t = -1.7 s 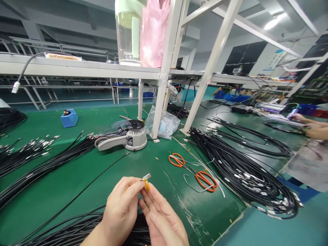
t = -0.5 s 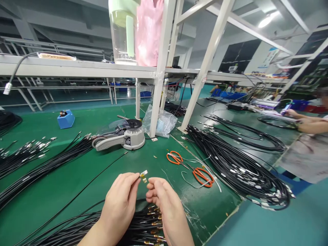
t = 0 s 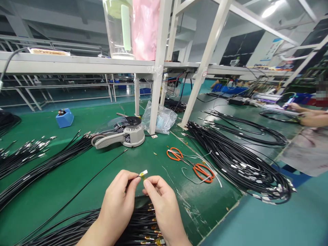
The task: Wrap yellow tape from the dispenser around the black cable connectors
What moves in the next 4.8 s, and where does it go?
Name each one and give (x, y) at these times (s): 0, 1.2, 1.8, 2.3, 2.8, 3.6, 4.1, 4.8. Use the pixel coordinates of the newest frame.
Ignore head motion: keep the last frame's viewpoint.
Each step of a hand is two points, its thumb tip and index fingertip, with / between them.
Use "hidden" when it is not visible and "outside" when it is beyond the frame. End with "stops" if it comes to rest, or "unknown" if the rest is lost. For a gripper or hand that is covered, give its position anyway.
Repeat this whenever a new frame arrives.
black cable with metal connector: (143, 174) (145, 185) (147, 185) (157, 186) hidden hidden hidden hidden
black cable with metal connector: (100, 172) (100, 172) (100, 172) (100, 172) (100, 172) (127, 146) (137, 170) (138, 181)
piece of yellow tape: (141, 176) (144, 187) (146, 188) hidden hidden hidden hidden hidden
piece of yellow tape: hidden hidden hidden hidden hidden (148, 118) (142, 181) (141, 188)
left hand: (138, 178)/(140, 180) (144, 187)/(140, 198) (147, 188)/(141, 199) (158, 188)/(159, 198) (139, 168)/(142, 174) (127, 152)/(128, 153) (136, 178)/(141, 172) (132, 191)/(138, 188)
right hand: (145, 179)/(144, 186) (144, 186)/(147, 192) (147, 185)/(147, 188) (158, 182)/(163, 191) unknown

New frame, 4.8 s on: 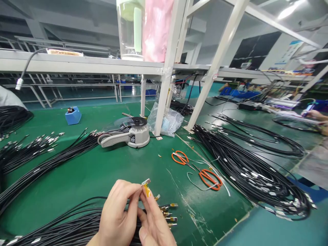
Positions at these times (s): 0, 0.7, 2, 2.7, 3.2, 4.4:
black cable with metal connector: (145, 182) (145, 182) (148, 185) (150, 188) (154, 191) (151, 188)
left hand: (137, 192)/(144, 189) (136, 194)/(146, 189) (140, 190)/(143, 190) (146, 189)/(142, 199) (148, 191)/(144, 206) (146, 189)/(139, 206)
right hand: (147, 226)/(148, 195) (145, 228)/(146, 194) (147, 191)/(144, 198) (149, 192)/(147, 200) (149, 193)/(149, 202) (148, 189)/(148, 191)

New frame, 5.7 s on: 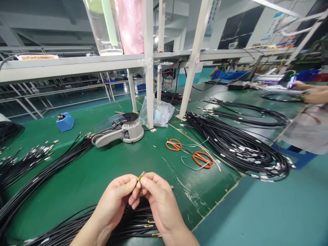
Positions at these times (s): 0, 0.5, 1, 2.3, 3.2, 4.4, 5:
black cable with metal connector: (141, 176) (141, 174) (140, 175) (140, 180) (165, 184) hidden hidden
piece of yellow tape: (140, 178) (139, 177) (139, 178) (138, 182) (172, 181) hidden hidden
left hand: (139, 177)/(136, 193) (139, 175)/(136, 192) (139, 179)/(134, 196) (139, 179)/(143, 190) (113, 194)/(117, 191) (134, 159)/(135, 161) (130, 157)/(132, 159)
right hand: (141, 177)/(143, 184) (141, 177)/(142, 183) (142, 176)/(144, 177) (141, 169)/(139, 182) (171, 177)/(171, 175) (139, 111)/(141, 112) (139, 106)/(140, 107)

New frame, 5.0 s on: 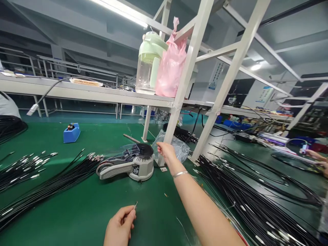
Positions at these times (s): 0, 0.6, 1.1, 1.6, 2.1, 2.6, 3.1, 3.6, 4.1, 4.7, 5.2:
black cable with metal connector: (135, 206) outside outside outside outside outside outside outside outside outside outside
piece of yellow tape: (157, 144) outside outside outside outside outside outside outside outside outside outside
left hand: (138, 208)/(137, 208) outside outside outside outside outside outside outside outside outside outside
right hand: (157, 140)/(156, 141) outside outside outside outside outside outside outside outside outside outside

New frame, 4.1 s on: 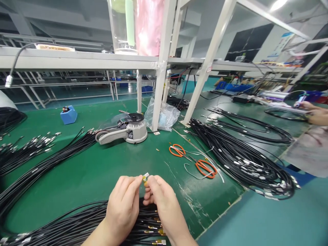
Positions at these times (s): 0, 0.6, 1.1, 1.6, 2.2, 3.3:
left hand: (137, 185)/(144, 178) (140, 179)/(141, 185) (143, 179)/(141, 189) (144, 178)/(141, 190) (145, 181)/(142, 192) (142, 183)/(133, 195)
right hand: (148, 175)/(144, 188) (145, 181)/(144, 187) (146, 180)/(145, 188) (147, 181)/(146, 191) (145, 180)/(145, 188) (143, 178)/(141, 180)

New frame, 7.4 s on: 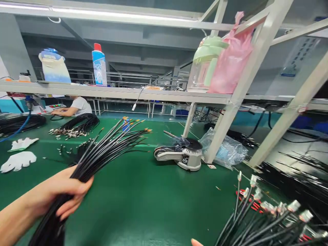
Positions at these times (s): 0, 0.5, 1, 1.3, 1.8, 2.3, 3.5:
bundle of black cables: (64, 195) (105, 176) (147, 228) (140, 234) (127, 231) (137, 242) (132, 228)
left hand: (81, 190)/(75, 198) (123, 165)/(117, 165) (145, 163)/(143, 164) (170, 228)/(168, 217) (169, 207)/(161, 198) (174, 240)/(168, 230) (180, 217)/(176, 224)

